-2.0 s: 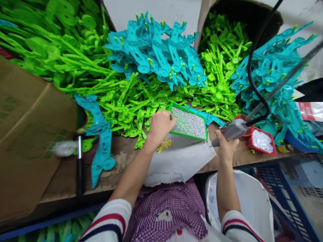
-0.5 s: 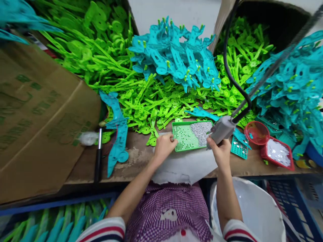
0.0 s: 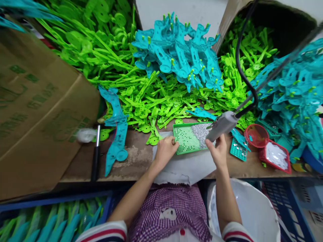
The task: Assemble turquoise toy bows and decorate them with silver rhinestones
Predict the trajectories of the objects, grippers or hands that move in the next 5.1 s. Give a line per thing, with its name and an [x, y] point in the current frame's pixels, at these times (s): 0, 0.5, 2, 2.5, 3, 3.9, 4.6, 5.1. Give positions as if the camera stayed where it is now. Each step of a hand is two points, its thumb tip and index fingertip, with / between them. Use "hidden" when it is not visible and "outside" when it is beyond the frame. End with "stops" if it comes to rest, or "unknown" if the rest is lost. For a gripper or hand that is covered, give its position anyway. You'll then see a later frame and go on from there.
green tray of small silver pieces: [194, 137] [194, 141] [195, 135] [192, 129] stops
gray electric screwdriver: [223, 126] [192, 96] stops
turquoise toy bow body with lights: [118, 122] [118, 122] [118, 122] [118, 122] [118, 122] [125, 124] [175, 125] [175, 120]
left hand: [175, 142]/[176, 145] [177, 149]/[177, 148] [173, 137]/[174, 136] [171, 129]/[172, 129] [174, 165]/[174, 153] [130, 154]/[121, 143] [178, 154]/[170, 142] [181, 153]/[171, 136]
right hand: [207, 140]/[212, 131] [196, 121]/[194, 121] [218, 141]/[218, 141] [214, 135]/[214, 135] [182, 139]/[180, 138] [155, 177]/[151, 177] [184, 155]/[183, 147] [242, 150]/[240, 148]

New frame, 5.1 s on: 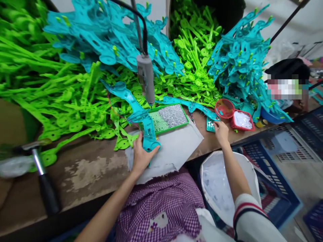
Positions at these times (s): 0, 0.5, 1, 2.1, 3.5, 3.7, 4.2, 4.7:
right hand: [215, 125]/[214, 124] [210, 123]/[210, 122] [211, 123]/[210, 123] [185, 132]/[184, 131] [206, 124]/[206, 122] [212, 121]/[213, 122] [161, 137]/[160, 136] [152, 136]/[149, 134]

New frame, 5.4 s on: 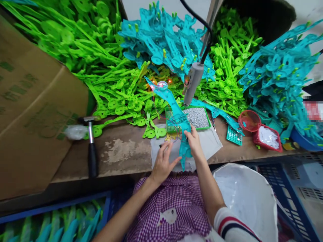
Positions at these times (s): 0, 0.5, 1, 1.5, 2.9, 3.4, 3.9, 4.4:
turquoise toy bow body with lights: [179, 120] [169, 147] [170, 144] [169, 144] [169, 147] [173, 147] [173, 147] [167, 147]
left hand: [179, 157]/[173, 144] [186, 146]/[181, 140] [186, 141]/[181, 126] [188, 146]/[182, 130] [173, 184]/[182, 180] [127, 142]/[128, 138] [129, 151]/[130, 148] [156, 164]/[158, 160]
right hand: [184, 131]/[184, 125] [190, 139]/[186, 134] [190, 141]/[187, 136] [191, 146]/[190, 143] [191, 154]/[188, 160] [238, 146]/[248, 142] [179, 163]/[175, 159] [164, 158]/[160, 148]

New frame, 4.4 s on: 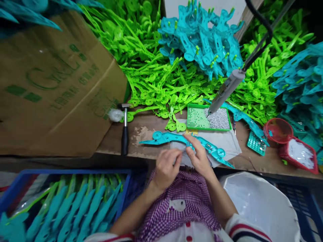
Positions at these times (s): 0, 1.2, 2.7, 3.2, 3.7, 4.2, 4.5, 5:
left hand: [176, 154]/[179, 151] [186, 149]/[184, 143] [188, 145]/[191, 144] [188, 144]/[190, 143] [188, 145]/[191, 142] [189, 146]/[190, 139] [189, 146]/[190, 139] [191, 150]/[190, 140]
right hand: [185, 151]/[183, 140] [205, 142]/[203, 143] [203, 147]/[204, 149] [201, 146]/[202, 149] [201, 146]/[202, 149] [198, 146]/[198, 145] [200, 143]/[198, 140] [199, 142]/[198, 144]

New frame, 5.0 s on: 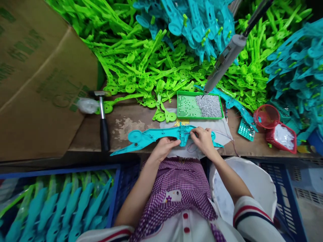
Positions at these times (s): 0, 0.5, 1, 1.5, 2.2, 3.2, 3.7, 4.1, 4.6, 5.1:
turquoise toy bow body with lights: [183, 133] [182, 134] [178, 136] [176, 139] [172, 139] [171, 137] [172, 136] [172, 135] [172, 137] [183, 134]
left hand: [182, 142]/[181, 131] [183, 141]/[183, 133] [173, 144]/[173, 138] [174, 138]/[174, 139] [163, 138]/[164, 137] [151, 133]/[150, 132] [128, 132]/[123, 132] [110, 136]/[102, 138] [116, 145]/[109, 138] [128, 140]/[129, 130]
right hand: [191, 132]/[190, 134] [190, 133]/[189, 135] [183, 135]/[184, 137] [183, 137]/[182, 137] [182, 137]/[180, 136] [179, 139]/[176, 139] [191, 140]/[187, 136] [200, 152]/[201, 144] [194, 146]/[193, 143] [199, 133]/[200, 131]

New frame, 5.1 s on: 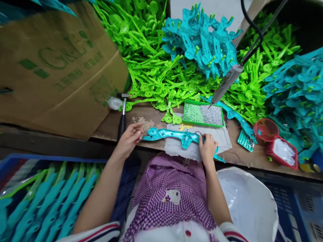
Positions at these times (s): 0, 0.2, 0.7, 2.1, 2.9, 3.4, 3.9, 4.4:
turquoise toy bow body with lights: [186, 138] [186, 137] [188, 137] [187, 139] [185, 137] [185, 137] [185, 137] [179, 136]
green plastic bow limb with round end: [174, 115] [174, 115] [174, 115] [174, 115] [172, 115] [180, 122] [202, 130] [242, 152]
left hand: [142, 133]/[143, 125] [149, 136]/[156, 129] [143, 131]/[148, 127] [176, 124]/[172, 115] [167, 123]/[169, 117] [169, 124]/[169, 121] [178, 126]/[180, 120] [216, 142]/[216, 143]
right hand: [200, 136]/[202, 136] [201, 136]/[202, 133] [203, 137]/[203, 134] [193, 142]/[193, 135] [170, 125]/[172, 118] [181, 136]/[183, 128] [208, 153]/[209, 142] [251, 175]/[249, 165]

